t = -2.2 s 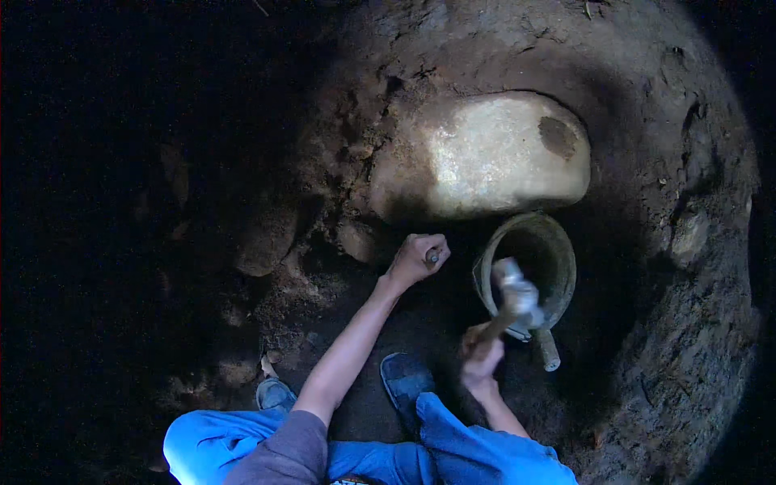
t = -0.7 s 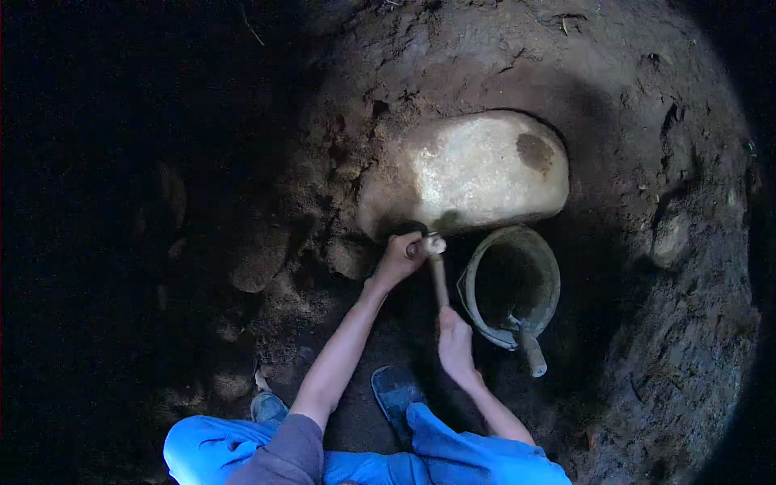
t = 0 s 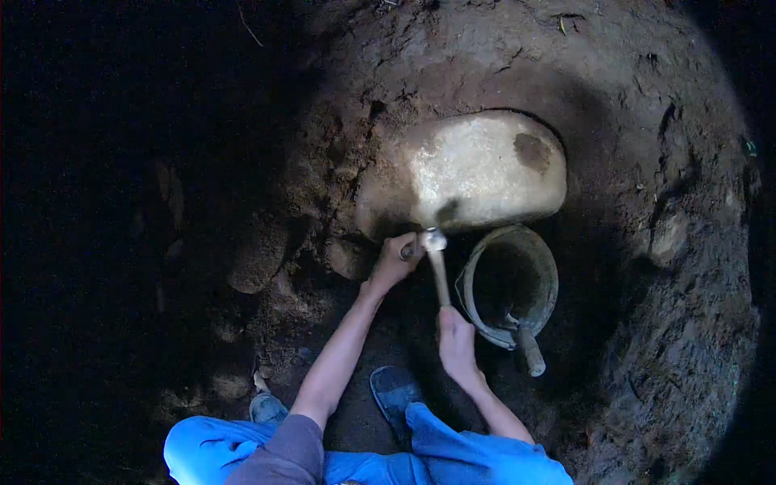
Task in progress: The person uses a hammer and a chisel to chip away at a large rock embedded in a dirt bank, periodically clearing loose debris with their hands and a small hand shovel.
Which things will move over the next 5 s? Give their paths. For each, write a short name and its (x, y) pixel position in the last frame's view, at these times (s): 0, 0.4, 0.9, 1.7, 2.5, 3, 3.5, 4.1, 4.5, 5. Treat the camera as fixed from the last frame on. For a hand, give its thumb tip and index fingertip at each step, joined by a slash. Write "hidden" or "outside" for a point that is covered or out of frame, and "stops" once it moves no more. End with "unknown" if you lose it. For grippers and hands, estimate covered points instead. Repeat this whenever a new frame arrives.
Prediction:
wooden-handled hammer: (439, 274) (455, 284) (443, 295) (502, 280) (497, 285) (506, 288) (511, 290) (517, 289) (511, 289) (493, 285)
thin metal chisel: (406, 252) (402, 253) (408, 256) (418, 272) (362, 280) (389, 291) (394, 300) (410, 311) (415, 289) (420, 272)
left hand: (421, 246)/(413, 248) (416, 246)/(405, 250) (422, 251)/(413, 254) (433, 265)/(423, 269) (366, 266)/(371, 277) (402, 280)/(399, 286) (407, 290)/(403, 295) (423, 310)/(410, 311) (430, 288)/(416, 288) (443, 263)/(424, 272)
right hand: (440, 314)/(439, 320) (447, 320)/(440, 326) (446, 323)/(442, 329) (490, 314)/(465, 323) (484, 321)/(463, 329) (498, 322)/(470, 332) (497, 325)/(471, 334) (502, 324)/(474, 335) (498, 323)/(471, 335) (485, 322)/(460, 335)

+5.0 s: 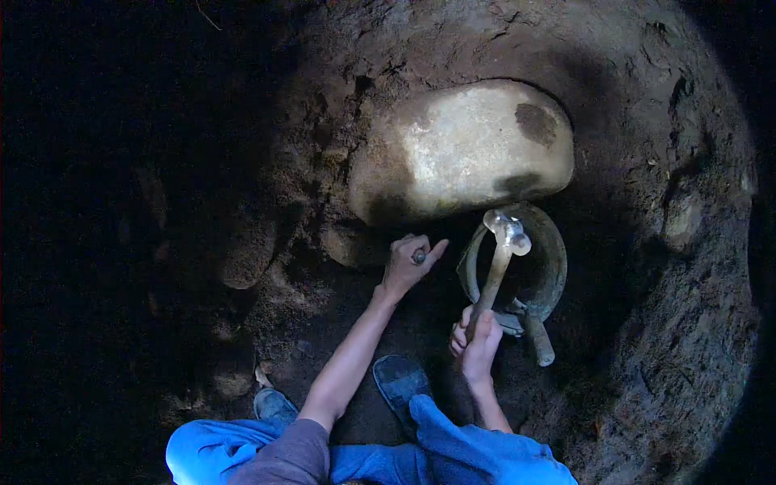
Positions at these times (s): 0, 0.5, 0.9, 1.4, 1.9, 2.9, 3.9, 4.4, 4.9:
wooden-handled hammer: (497, 269) (463, 276) (465, 258) (492, 298) (434, 261) (516, 242) (449, 237) (477, 226) (520, 211)
thin metal chisel: (418, 256) (417, 238) (415, 236) (423, 235) (406, 223) stops
left hand: (443, 245)/(424, 255) (437, 227)/(422, 238) (433, 225)/(421, 235) (435, 228)/(422, 235) (425, 225)/(408, 184) (418, 228)/(410, 184) (376, 227)/(385, 193) stops
right hand: (489, 310)/(463, 324) (460, 315)/(446, 332) (456, 303)/(447, 317) (457, 319)/(451, 321) (450, 304)/(445, 312) (487, 288)/(467, 296) (463, 279)/(459, 299) (477, 280)/(462, 297) (489, 268)/(467, 284)

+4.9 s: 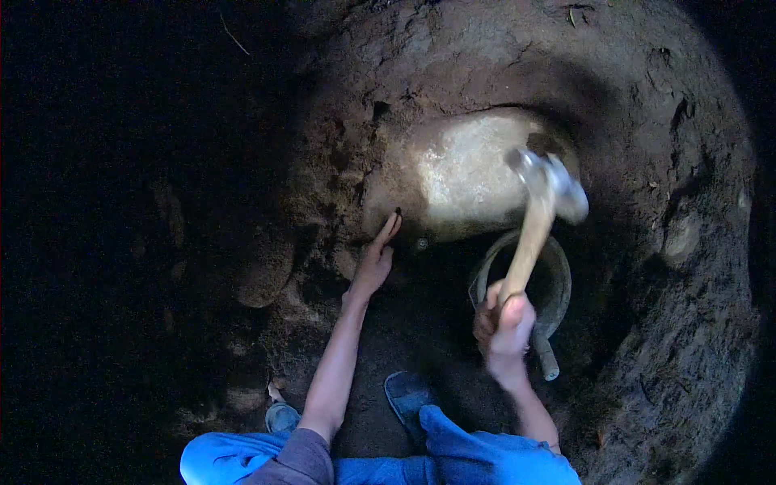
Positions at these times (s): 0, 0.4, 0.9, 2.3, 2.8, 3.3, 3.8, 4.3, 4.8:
wooden-handled hammer: (532, 238) (459, 231) (550, 264) (523, 272) (519, 270) (520, 274) (523, 276) (540, 285) (557, 287)
thin metal chisel: (422, 245) (422, 245) (422, 245) (433, 251) (452, 260) (428, 247) (458, 285) (459, 290) (421, 260)
left hand: (391, 250)/(397, 214) (385, 251)/(383, 210) (390, 249)/(392, 209) (425, 257)/(424, 240) (439, 265)/(439, 252) (424, 258)/(424, 247) (443, 288)/(444, 277) (449, 292)/(452, 280) (421, 261)/(412, 253)
right hand: (503, 291)/(482, 305) (466, 293)/(460, 303) (499, 298)/(475, 311) (517, 317)/(489, 336) (515, 313)/(490, 334) (519, 316)/(490, 335) (518, 319)/(488, 338) (536, 321)/(504, 338) (549, 321)/(516, 335)

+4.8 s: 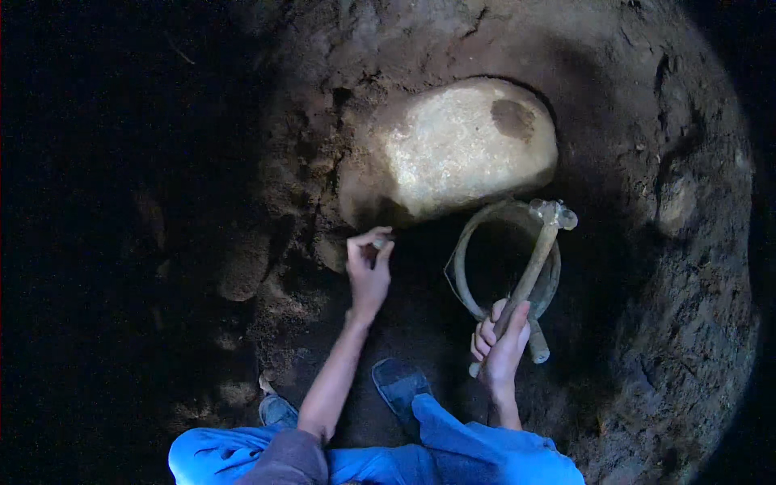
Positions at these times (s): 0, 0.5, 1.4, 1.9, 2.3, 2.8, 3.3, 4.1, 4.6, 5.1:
wooden-handled hammer: (536, 262) (536, 265) (531, 265) (528, 265) (533, 265) (525, 266) (527, 265) (509, 245) (536, 260) (508, 304)
thin metal chisel: (381, 241) (355, 268) (425, 292) (428, 278) (422, 312) (430, 303) (427, 319) (428, 303) (440, 294) (446, 279)
left hand: (394, 244)/(383, 236) (364, 249)/(364, 261) (436, 285)/(430, 292) (442, 279)/(435, 284) (437, 316)/(429, 318) (445, 307)/(437, 307) (450, 325)/(441, 327) (446, 306)/(436, 307) (451, 290)/(442, 289) (455, 280)/(449, 281)

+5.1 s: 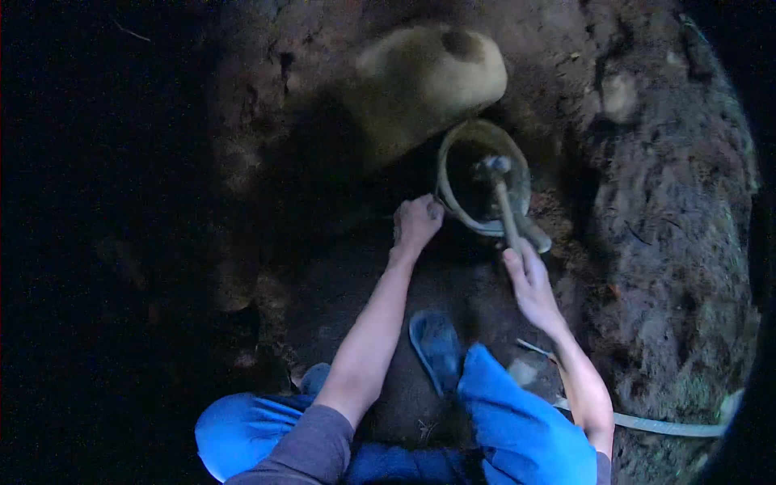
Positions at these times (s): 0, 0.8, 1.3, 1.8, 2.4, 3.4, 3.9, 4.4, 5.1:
wooden-handled hammer: (506, 211) (456, 245) (521, 260) (448, 240) (442, 244) (456, 244) (487, 227) (488, 240) (528, 220)
thin metal chisel: (430, 211) (442, 219) (434, 218) (426, 213) (418, 216) stops
left hand: (441, 208)/(435, 211) (435, 214)/(430, 214) (432, 214)/(425, 218) (428, 212)/(417, 213) (422, 207)/(409, 211) (420, 216)/(409, 219) (416, 216)/(404, 219) (397, 232)/(396, 205) (343, 239)/(342, 212)
right hand: (508, 253)/(505, 248) (471, 279)/(464, 278) (493, 284)/(483, 283) (460, 268)/(458, 269) (461, 273)/(460, 269) (463, 270)/(461, 272) (480, 265)/(476, 266) (469, 269)/(467, 266) (497, 265)/(488, 264)

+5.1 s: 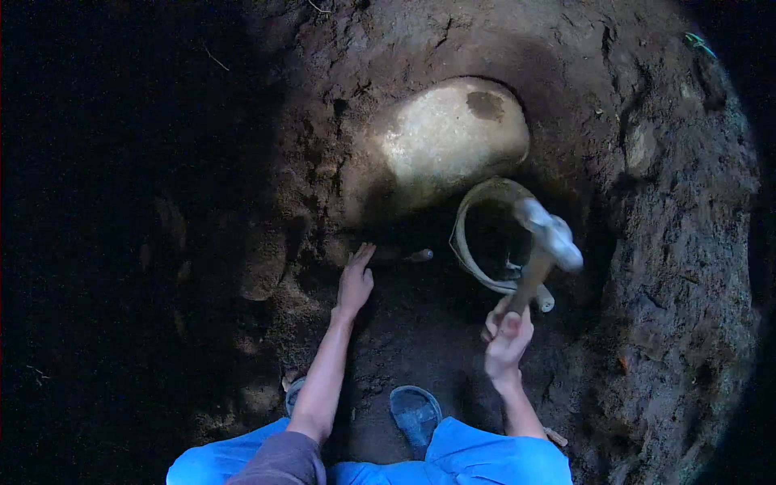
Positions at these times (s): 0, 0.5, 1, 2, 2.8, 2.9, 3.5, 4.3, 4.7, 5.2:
wooden-handled hammer: (535, 272) (513, 266) (492, 277) (541, 320) (511, 309) (504, 309) stops
thin metal chisel: (420, 256) (420, 256) (420, 256) (430, 264) (417, 288) (405, 340) (418, 292) (430, 299) (429, 300) (437, 286)
left hand: (367, 271)/(372, 247) (368, 270)/(376, 246) (367, 272)/(376, 249) (434, 256)/(424, 265) (421, 290)/(414, 296) (414, 371)/(409, 370) (428, 303)/(421, 305) (438, 308)/(432, 311) (441, 304)/(428, 307) (450, 282)/(435, 288)
right hand: (495, 312)/(489, 313) (477, 315)/(476, 309) (468, 303)/(468, 306) (529, 342)/(506, 345) (503, 335)/(482, 344) (499, 335)/(478, 343) (500, 341)/(480, 350) unknown

